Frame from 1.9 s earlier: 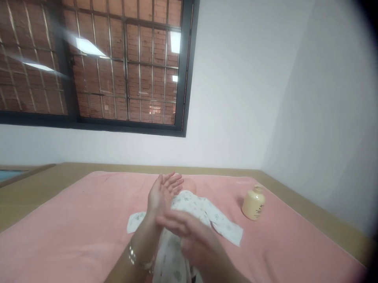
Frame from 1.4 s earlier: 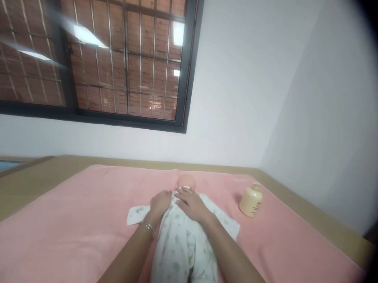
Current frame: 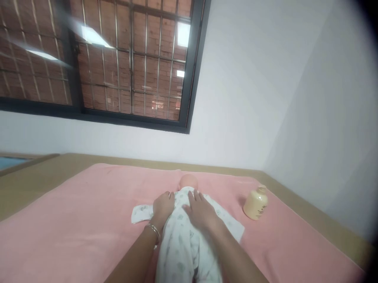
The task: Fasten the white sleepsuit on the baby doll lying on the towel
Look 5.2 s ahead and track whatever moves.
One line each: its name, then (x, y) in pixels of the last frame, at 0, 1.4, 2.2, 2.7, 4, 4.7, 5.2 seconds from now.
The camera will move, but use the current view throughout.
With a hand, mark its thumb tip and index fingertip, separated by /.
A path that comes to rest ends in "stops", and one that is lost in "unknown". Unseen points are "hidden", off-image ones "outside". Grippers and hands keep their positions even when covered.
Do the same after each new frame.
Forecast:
white patterned baby sleepsuit: (183, 231) (183, 229) (184, 228) (183, 226) (190, 220) (192, 223) (191, 224)
left hand: (172, 192)/(171, 199) (171, 193)/(171, 199) (171, 192)/(170, 199) (171, 192)/(170, 199) (183, 187)/(182, 191) stops

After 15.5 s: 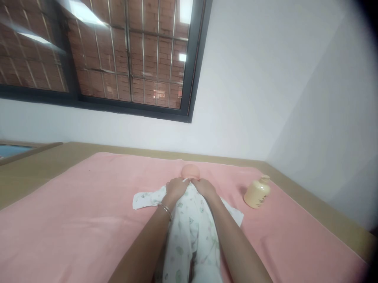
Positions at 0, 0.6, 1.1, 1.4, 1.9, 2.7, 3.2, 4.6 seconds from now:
white patterned baby sleepsuit: (192, 219) (192, 219) (190, 209) (191, 215) (190, 212) stops

